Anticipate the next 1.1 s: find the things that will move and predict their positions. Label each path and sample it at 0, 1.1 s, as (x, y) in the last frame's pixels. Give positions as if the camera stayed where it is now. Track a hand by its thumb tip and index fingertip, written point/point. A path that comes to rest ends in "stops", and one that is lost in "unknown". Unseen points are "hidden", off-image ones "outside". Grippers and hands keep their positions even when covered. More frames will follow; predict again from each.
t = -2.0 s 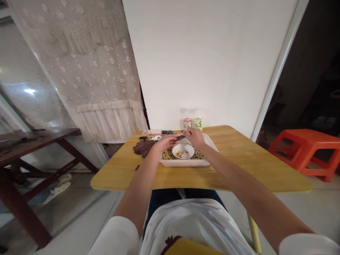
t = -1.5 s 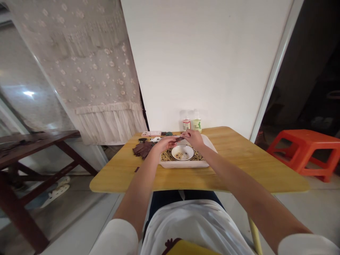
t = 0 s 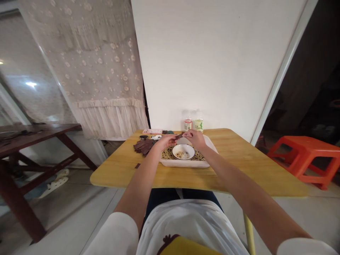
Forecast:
small brown and green strip: (179, 136) (173, 133)
left hand: (177, 137)/(178, 136) (172, 134)/(172, 133)

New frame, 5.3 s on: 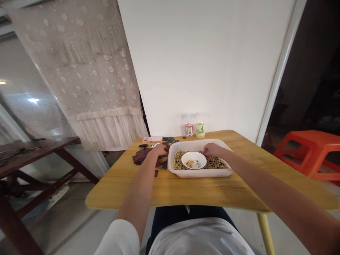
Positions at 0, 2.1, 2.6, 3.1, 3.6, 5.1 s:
small brown and green strip: hidden hidden (157, 136) (157, 140) hidden (175, 138)
left hand: (167, 155)/(168, 152) (158, 142)/(157, 144) (155, 137)/(157, 140) (156, 141)/(157, 142) unknown

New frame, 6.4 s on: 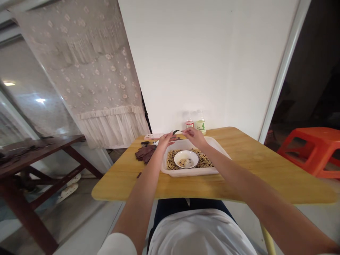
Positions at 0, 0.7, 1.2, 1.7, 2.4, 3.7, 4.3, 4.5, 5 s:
small brown and green strip: (176, 132) (175, 132) (184, 148) (184, 148) (183, 144) stops
left hand: (173, 132)/(175, 134) (171, 130)/(173, 133) (181, 143)/(181, 141) (179, 148)/(177, 150) (180, 145)/(179, 144) (181, 142)/(182, 141) stops
right hand: (183, 133)/(184, 133) (182, 134)/(182, 134) (183, 135)/(184, 136) (189, 140)/(190, 141) (186, 140)/(188, 142) (183, 136)/(185, 136) (183, 142)/(182, 141) (183, 143)/(182, 143) (182, 141)/(183, 138)

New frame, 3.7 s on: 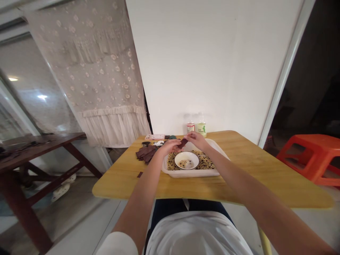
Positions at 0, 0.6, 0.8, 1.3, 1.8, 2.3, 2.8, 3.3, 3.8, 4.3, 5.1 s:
right hand: (185, 137)/(186, 138) (184, 143)/(183, 142) (184, 144)/(183, 144) (183, 142)/(184, 139) (183, 141)/(188, 139) (184, 141)/(190, 141) (186, 139)/(193, 140) (186, 139)/(193, 141) stops

